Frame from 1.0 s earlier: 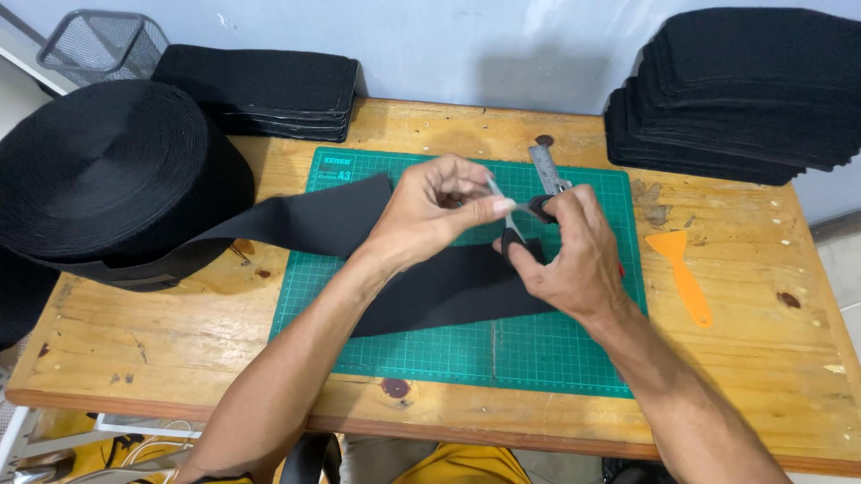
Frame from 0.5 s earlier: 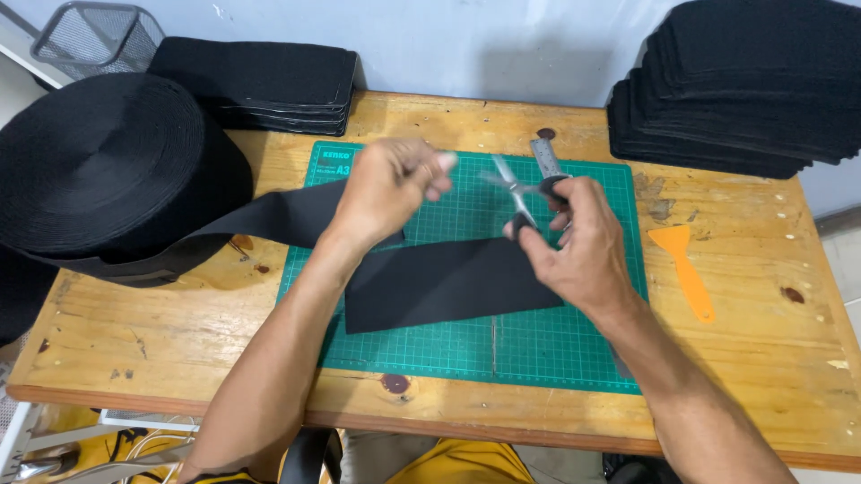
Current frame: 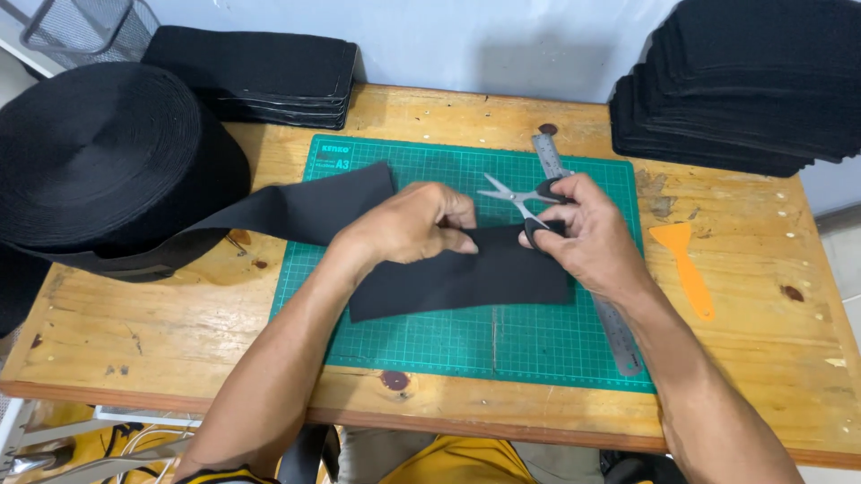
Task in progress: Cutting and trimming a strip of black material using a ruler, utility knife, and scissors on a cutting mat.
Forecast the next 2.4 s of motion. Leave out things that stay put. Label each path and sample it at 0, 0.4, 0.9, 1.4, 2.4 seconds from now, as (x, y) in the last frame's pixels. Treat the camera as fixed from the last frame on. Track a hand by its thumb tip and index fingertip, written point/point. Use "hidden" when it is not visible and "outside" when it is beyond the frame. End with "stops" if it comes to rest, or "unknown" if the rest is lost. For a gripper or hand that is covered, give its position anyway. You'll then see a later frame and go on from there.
black-handled scissors: (530, 204) (632, 139) (630, 133) (604, 153) (536, 195)
black rectangular fabric piece: (460, 273) (503, 179) (495, 171) (483, 171) (435, 125)
left hand: (469, 248)/(476, 233) (409, 157)/(402, 116) (411, 127)/(392, 94) (397, 106)/(375, 72) (462, 141)/(447, 130)
right hand: (528, 233)/(547, 185) (601, 167)/(653, 142) (601, 170)/(651, 144) (582, 185)/(627, 156) (521, 217)/(548, 195)

